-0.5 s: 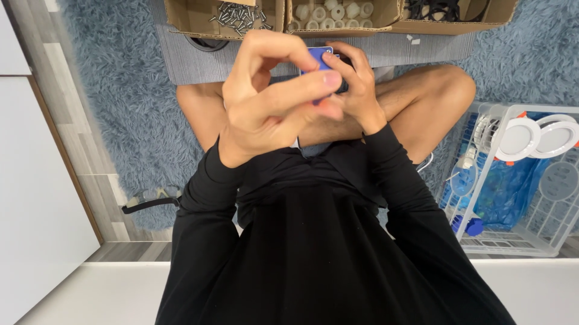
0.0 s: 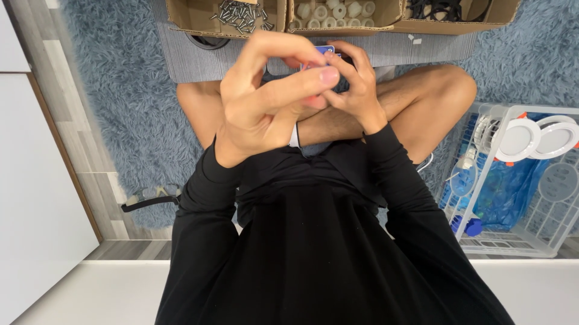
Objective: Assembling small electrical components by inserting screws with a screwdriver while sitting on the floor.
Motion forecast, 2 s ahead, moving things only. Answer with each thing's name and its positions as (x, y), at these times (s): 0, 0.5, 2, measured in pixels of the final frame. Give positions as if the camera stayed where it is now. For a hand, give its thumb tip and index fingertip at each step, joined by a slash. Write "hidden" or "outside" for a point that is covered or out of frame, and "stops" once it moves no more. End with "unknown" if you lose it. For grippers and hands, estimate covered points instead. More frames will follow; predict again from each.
left hand: (331, 92)/(333, 78) (322, 88)/(335, 78) (317, 92)/(336, 76)

